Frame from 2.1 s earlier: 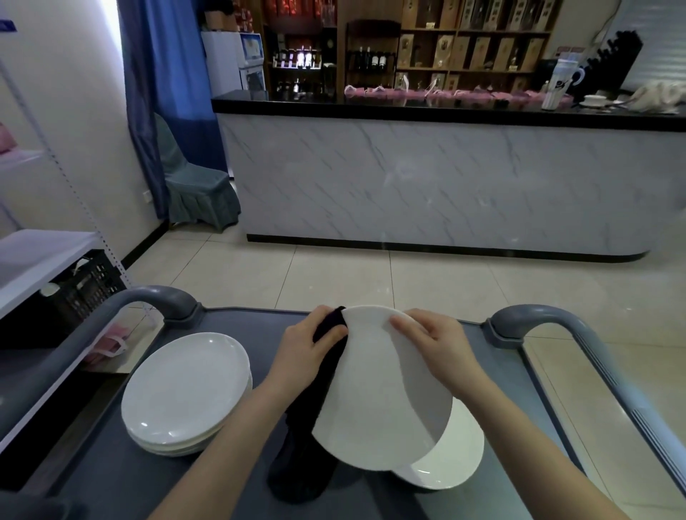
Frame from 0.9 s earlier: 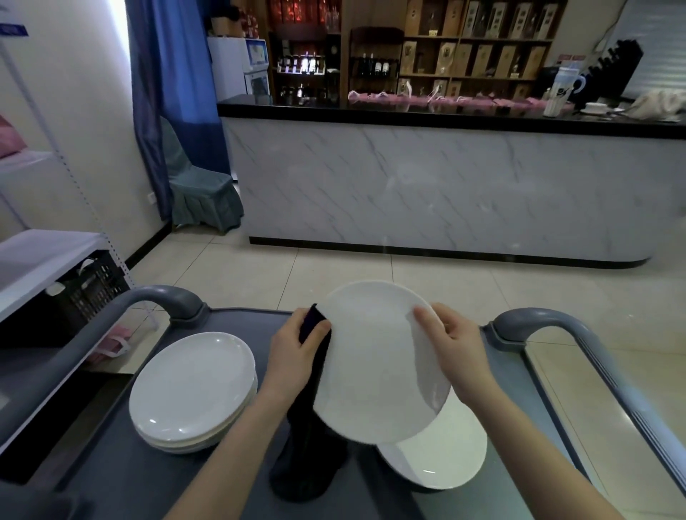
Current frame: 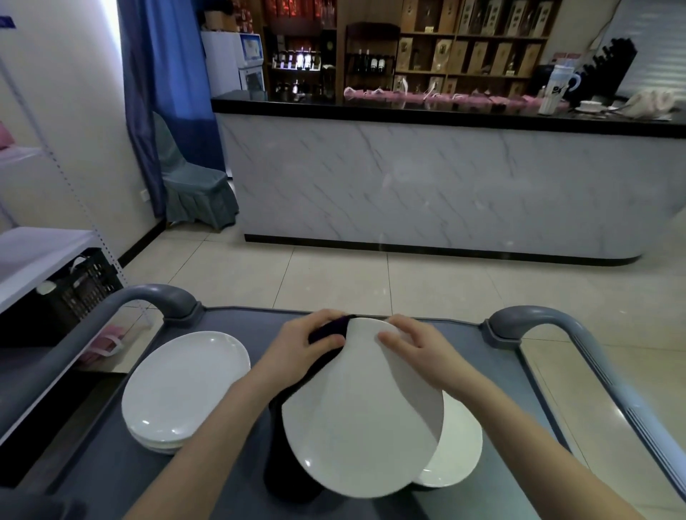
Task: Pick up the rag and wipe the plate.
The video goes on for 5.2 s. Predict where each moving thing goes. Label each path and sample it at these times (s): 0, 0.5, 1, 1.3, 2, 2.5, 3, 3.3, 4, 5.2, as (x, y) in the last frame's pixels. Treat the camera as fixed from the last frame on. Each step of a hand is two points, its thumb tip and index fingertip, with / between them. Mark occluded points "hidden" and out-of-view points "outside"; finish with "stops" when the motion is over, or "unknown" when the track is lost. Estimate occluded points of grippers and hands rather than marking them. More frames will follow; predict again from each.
white round plate: (362, 407) (371, 343) (369, 335) (365, 373) (369, 360) (362, 339) (361, 384) (359, 340) (360, 336) (368, 343)
dark purple rag: (283, 431) (309, 425) (326, 410) (299, 426) (302, 425) (333, 413) (293, 429) (326, 419) (331, 415) (314, 403)
left hand: (342, 337)/(352, 319) (318, 324)/(312, 316) (316, 327)/(309, 318) (324, 323)/(327, 305) (315, 327)/(313, 312) (311, 345)/(300, 335) (325, 329)/(331, 315) (307, 338)/(298, 331) (308, 336)/(299, 332) (283, 322)/(285, 322)
right hand: (380, 331)/(374, 336) (426, 321)/(417, 328) (433, 322)/(419, 333) (397, 321)/(399, 321) (412, 322)/(404, 332) (422, 332)/(406, 338) (391, 323)/(384, 338) (415, 325)/(400, 340) (416, 320)/(402, 341) (383, 358)/(378, 365)

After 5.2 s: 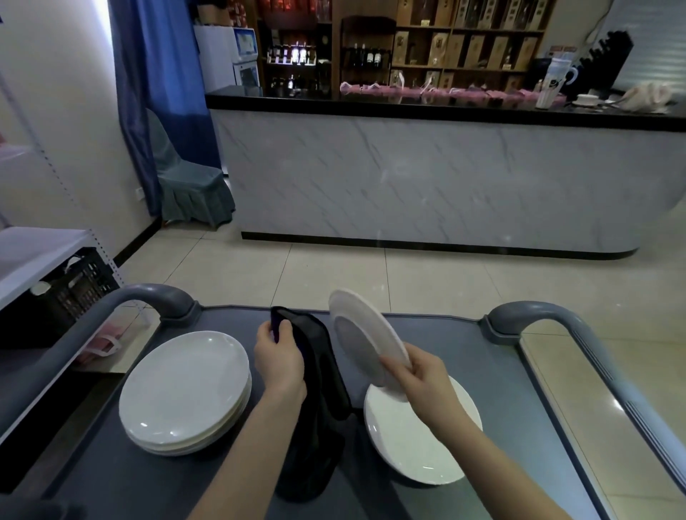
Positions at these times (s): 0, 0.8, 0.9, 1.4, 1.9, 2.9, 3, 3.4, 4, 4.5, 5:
white round plate: (368, 341) (390, 347) (391, 346) (393, 350) (411, 331) (298, 375) (270, 385) (190, 381) (185, 386) stops
dark purple rag: (314, 402) (330, 364) (323, 365) (330, 362) (332, 403) (319, 437) stops
left hand: (282, 321)/(283, 321) (395, 334)/(389, 296) (390, 336)/(384, 297) (393, 346)/(395, 308) (415, 388)/(411, 341) (241, 373)/(235, 360) (211, 393)/(204, 372) (126, 402)/(120, 374) (130, 398)/(128, 375) (129, 403)/(119, 375) (263, 378)/(272, 363)
right hand: (383, 356)/(378, 363) (410, 335)/(390, 329) (411, 337)/(393, 331) (411, 343)/(391, 335) (436, 339)/(412, 335) (325, 425)/(295, 406) (289, 440)/(260, 417) (243, 381)/(238, 361) (233, 386)/(233, 365) (236, 385)/(242, 362) (358, 384)/(348, 376)

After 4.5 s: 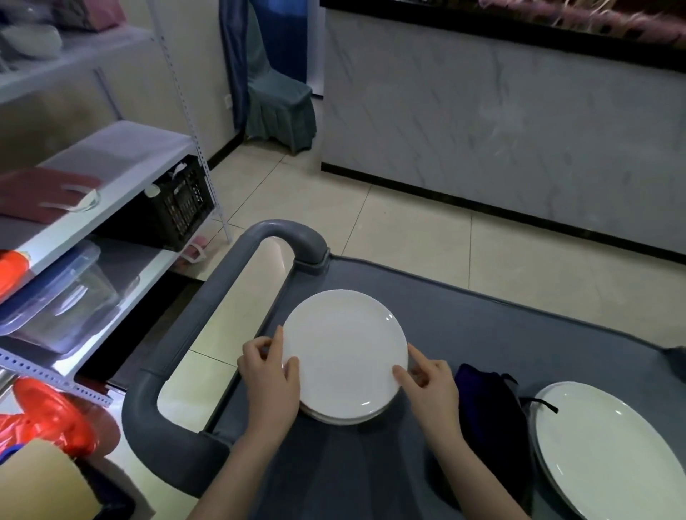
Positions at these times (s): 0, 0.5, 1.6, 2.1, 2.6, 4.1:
white round plate: (613, 459) (613, 459) (610, 463) (602, 421) (555, 423) (589, 400)
dark purple rag: (490, 432) (490, 432) (490, 432) (505, 466) (449, 456) (518, 427)
left hand: (290, 358)/(277, 325) (449, 378)/(470, 367) (566, 457)/(557, 416) (541, 418)/(548, 400) (453, 451)/(443, 444) (625, 423)/(640, 378)
right hand: (397, 366)/(402, 342) (559, 413)/(550, 401) (672, 496)/(670, 463) (672, 444)/(668, 415) (619, 430)/(616, 403) (659, 415)/(645, 391)

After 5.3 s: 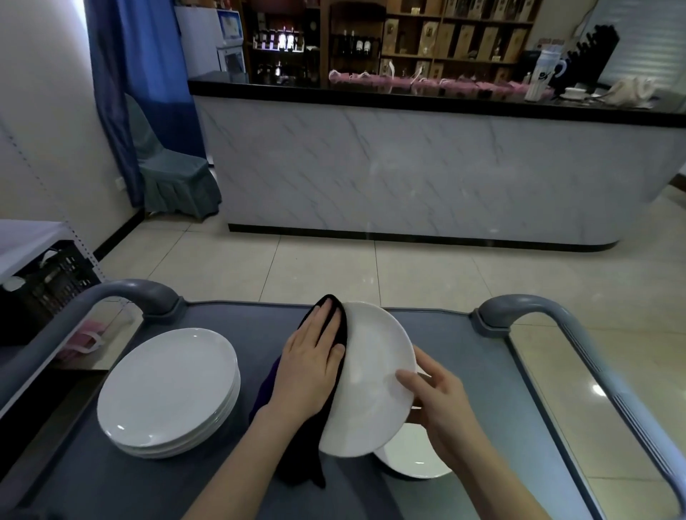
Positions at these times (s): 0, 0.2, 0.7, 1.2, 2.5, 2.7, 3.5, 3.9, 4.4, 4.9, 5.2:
white round plate: (356, 378) (363, 392) (390, 408) (366, 373) (357, 372) (364, 394) (361, 392) (350, 354) (361, 385) (344, 352) (353, 410)
dark purple rag: (300, 423) (301, 424) (322, 422) (301, 415) (299, 413) (296, 415) (287, 410) (294, 411) (291, 411) (286, 412) (280, 414)
left hand: (336, 342)/(334, 303) (319, 331)/(330, 309) (360, 347)/(365, 341) (311, 331)/(312, 334) (300, 331)/(295, 355) (319, 330)/(314, 343) (314, 325)/(312, 337) (287, 326)/(292, 343) (313, 324)/(317, 321) (278, 323)/(280, 317) (322, 335)/(325, 334)
right hand: (395, 372)/(392, 341) (402, 365)/(388, 340) (370, 342)/(375, 344) (401, 317)/(391, 309) (407, 325)/(394, 328) (387, 326)/(378, 335) (366, 321)/(363, 326) (398, 311)/(388, 327) (369, 310)/(371, 329) (388, 322)/(386, 328) (355, 335)/(354, 345)

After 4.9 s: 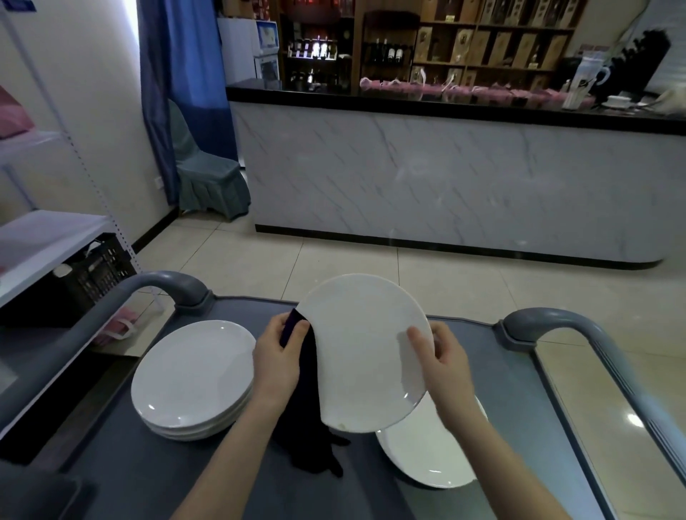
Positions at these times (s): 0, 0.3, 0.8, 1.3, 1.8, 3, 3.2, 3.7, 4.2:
white round plate: (364, 353) (371, 410) (370, 359) (367, 345) (376, 400) (357, 333) (360, 346) (363, 327) (380, 410)
dark purple rag: (305, 407) (299, 409) (306, 406) (319, 407) (302, 410) (325, 415) (310, 415) (334, 414) (297, 408)
left hand: (302, 319)/(305, 314) (344, 334)/(347, 333) (312, 318)/(316, 315) (306, 326)/(309, 333) (339, 332)/(341, 337) (300, 340)/(305, 350) (300, 328)/(301, 335) (309, 344)/(316, 351) (342, 339)/(338, 343)
right hand: (410, 325)/(408, 331) (377, 336)/(375, 346) (413, 314)/(406, 331) (423, 321)/(409, 340) (383, 328)/(377, 334) (414, 317)/(408, 316) (407, 315)/(400, 315) (417, 326)/(410, 322) (382, 333)/(379, 341)

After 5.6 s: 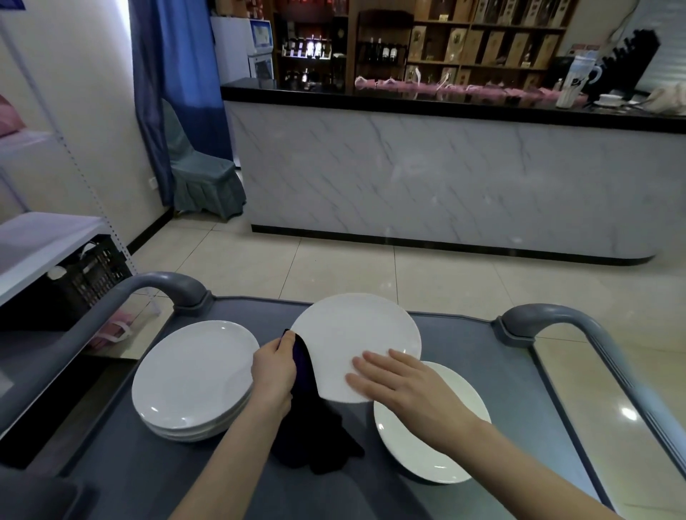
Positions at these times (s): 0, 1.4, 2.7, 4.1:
white round plate: (356, 346) (401, 330) (395, 347) (265, 365)
dark purple rag: (310, 418) (338, 398) (332, 387) (324, 441)
left hand: (289, 332)/(290, 356) (369, 336)/(366, 300) (405, 350)/(402, 311) (209, 390)/(190, 368)
right hand: (392, 396)/(353, 381) (430, 325)/(413, 323) (425, 343)/(408, 335) (282, 411)/(272, 370)

